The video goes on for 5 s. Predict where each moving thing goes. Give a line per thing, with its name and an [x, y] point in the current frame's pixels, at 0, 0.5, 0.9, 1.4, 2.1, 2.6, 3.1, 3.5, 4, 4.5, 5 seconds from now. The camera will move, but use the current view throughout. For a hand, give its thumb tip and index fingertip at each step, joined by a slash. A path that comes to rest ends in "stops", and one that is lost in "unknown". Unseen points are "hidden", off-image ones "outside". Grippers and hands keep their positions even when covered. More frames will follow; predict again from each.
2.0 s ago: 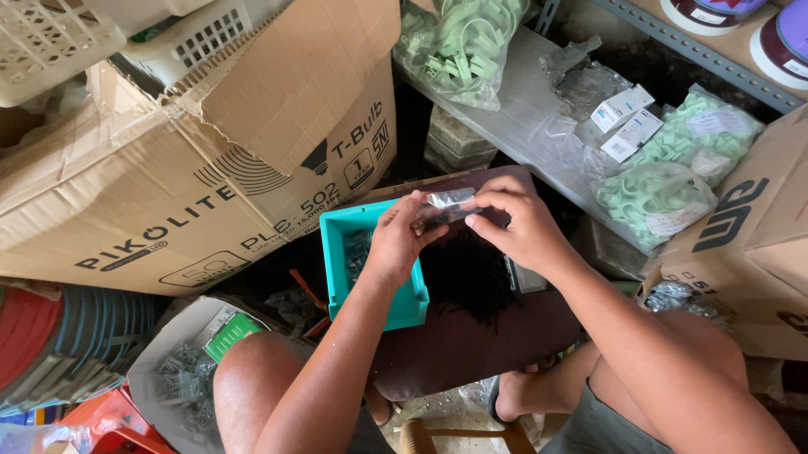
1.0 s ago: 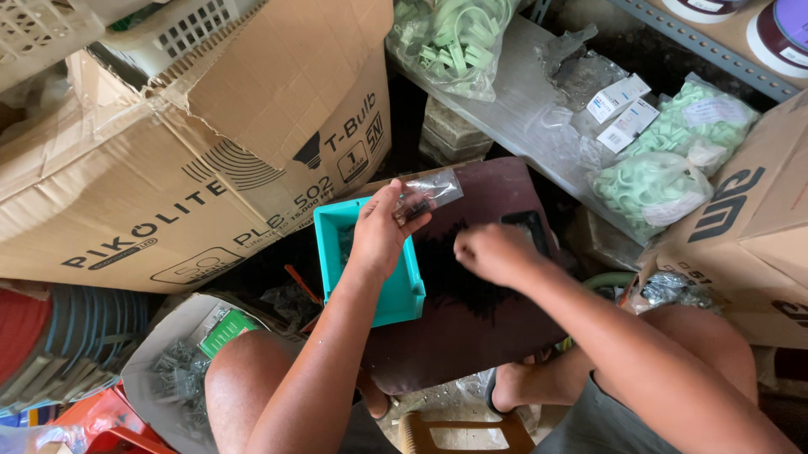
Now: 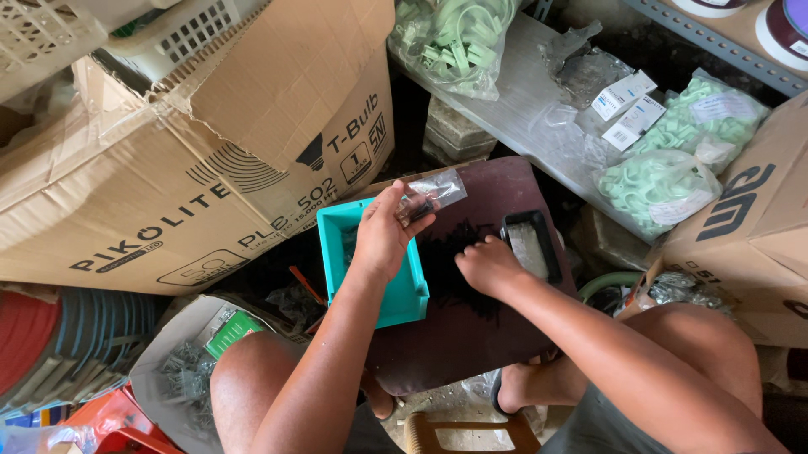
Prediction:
left hand: [399, 182]/[409, 191] [397, 184]/[410, 189] [407, 183]/[426, 184] [413, 184]/[429, 186] [420, 189]/[437, 193] [424, 190]/[440, 191] [402, 183]/[415, 190] [404, 183]/[417, 190] [401, 181]/[416, 185] [398, 182]/[412, 185] [408, 185]/[423, 184]
right hand: [465, 261]/[468, 266] [476, 225]/[465, 213] [500, 185]/[498, 172] [489, 203]/[487, 187] [459, 225]/[442, 206] [465, 225]/[463, 212] [494, 191]/[487, 184] [456, 295]/[459, 298] [449, 300]/[455, 293] [484, 195]/[475, 187] [490, 184]/[492, 175]

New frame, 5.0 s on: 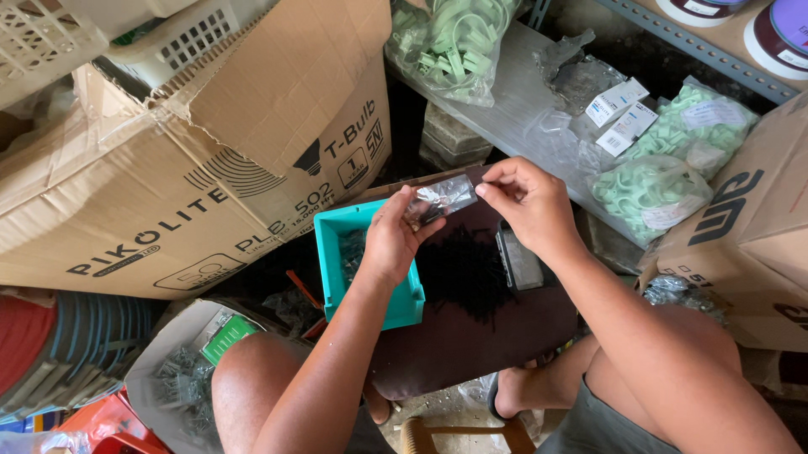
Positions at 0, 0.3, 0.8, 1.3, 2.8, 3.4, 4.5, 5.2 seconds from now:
right hand: [484, 188]/[487, 179] [481, 191]/[482, 180] [449, 210]/[440, 189] [459, 213]/[455, 206] [465, 253]/[462, 249] [476, 182]/[477, 164] [442, 212]/[434, 192] [465, 203]/[464, 195]

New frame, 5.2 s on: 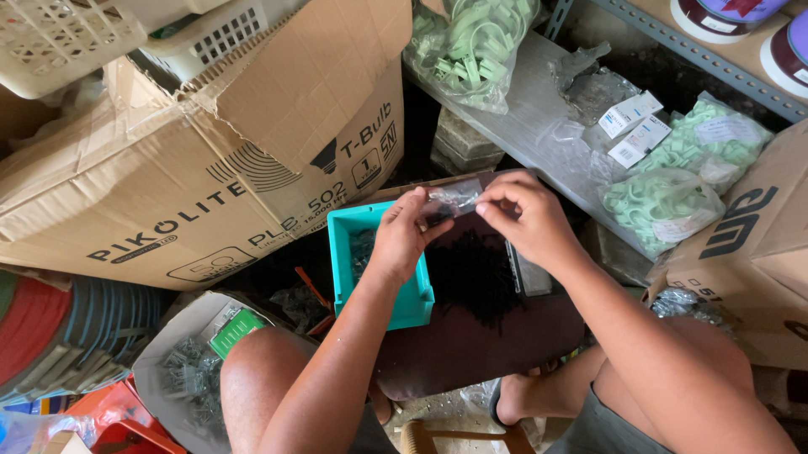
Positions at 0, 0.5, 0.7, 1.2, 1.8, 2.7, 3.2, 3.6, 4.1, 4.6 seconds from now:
right hand: [481, 207]/[480, 199] [465, 265]/[466, 264] [451, 284]/[452, 275] [456, 268]/[457, 271] [490, 199]/[485, 190] [461, 213]/[452, 195] [472, 219]/[465, 203] [480, 217]/[477, 212] [445, 310]/[443, 311] [454, 277]/[450, 276]

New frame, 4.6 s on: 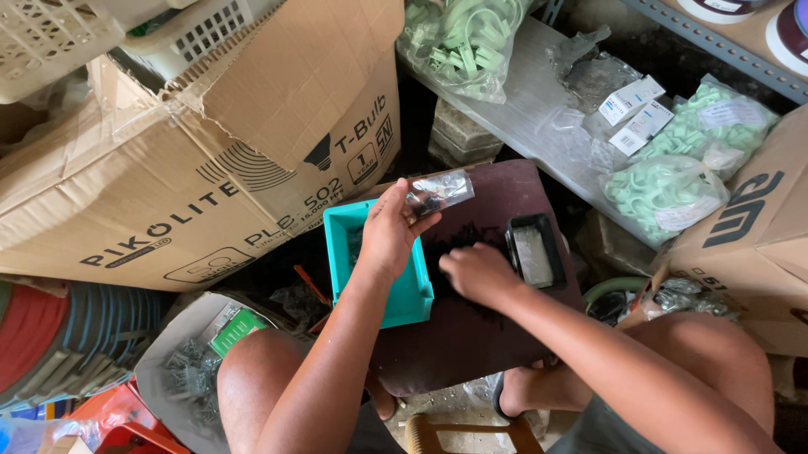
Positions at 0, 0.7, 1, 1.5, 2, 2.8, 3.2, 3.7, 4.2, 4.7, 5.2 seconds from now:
left hand: [402, 181]/[419, 182] [409, 185]/[425, 185] [416, 187]/[432, 188] [416, 186]/[433, 188] [421, 190]/[436, 188] [412, 184]/[426, 190] [411, 184]/[422, 191] [411, 184]/[425, 191] [409, 184]/[422, 190] [403, 183]/[416, 189] [408, 182]/[421, 179]
right hand: [452, 272]/[448, 271] [479, 196]/[475, 179] [461, 216]/[454, 191] [471, 212]/[465, 196] [474, 212]/[474, 202] [479, 269]/[477, 260] [479, 264]/[483, 264] [468, 271]/[467, 272] [461, 259]/[461, 261] [484, 194]/[482, 193] [513, 157]/[506, 156]

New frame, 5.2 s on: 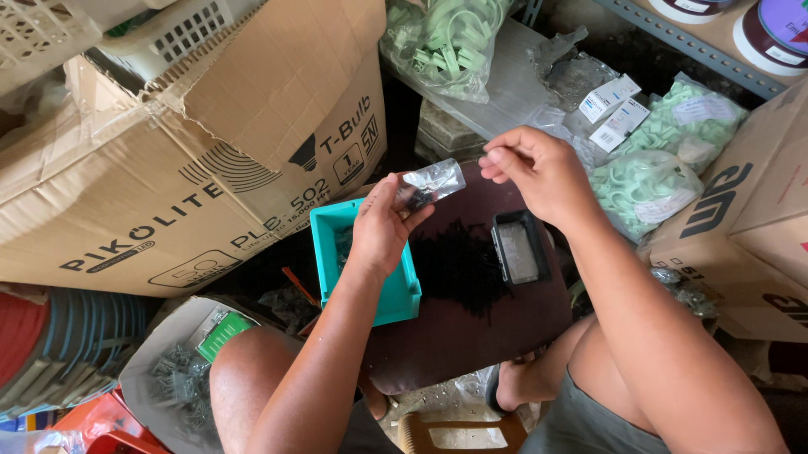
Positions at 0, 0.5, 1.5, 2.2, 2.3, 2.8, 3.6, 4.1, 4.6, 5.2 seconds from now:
small black screw: hidden hidden hidden hidden hidden hidden hidden [474, 160] [458, 172] hidden
left hand: [392, 179]/[405, 176] [394, 177]/[408, 173] [418, 175]/[434, 173] [397, 176]/[411, 178] [396, 174]/[411, 177] [393, 173]/[407, 176] [398, 172]/[411, 178] [400, 174]/[415, 181] stops
right hand: [492, 151]/[486, 151] [478, 169]/[476, 161] [453, 201]/[443, 183] [443, 246]/[445, 245] [440, 256]/[437, 264] [449, 250]/[452, 264] [487, 173]/[482, 167] [486, 163]/[484, 150] [468, 177]/[466, 166] [445, 186]/[438, 168]

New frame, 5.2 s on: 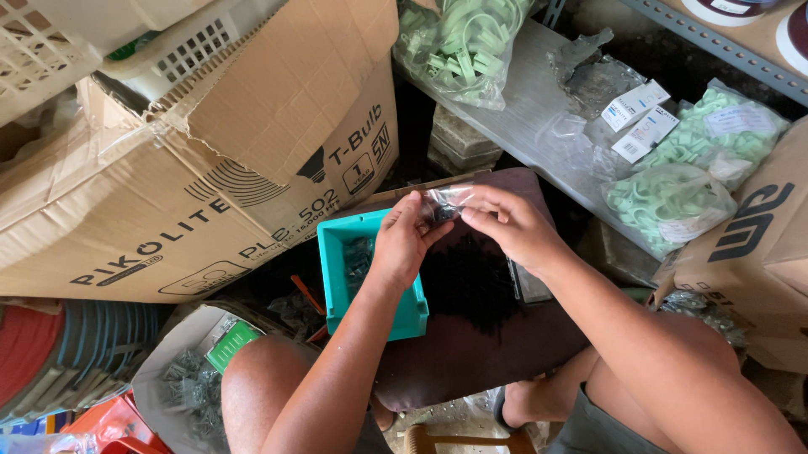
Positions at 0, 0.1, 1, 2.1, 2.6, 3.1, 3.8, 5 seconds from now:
left hand: [415, 193]/[429, 197] [415, 193]/[431, 194] [395, 193]/[411, 195] [397, 190]/[411, 193] [399, 192]/[413, 194] [394, 194]/[410, 198] [408, 204]/[424, 201] [409, 205]/[426, 203]
right hand: [455, 210]/[449, 189] [448, 220]/[444, 194] [470, 203]/[469, 199] [448, 277]/[450, 278] [447, 282]/[446, 280] [461, 224]/[458, 212] [476, 197]/[481, 186] [467, 216]/[461, 208]

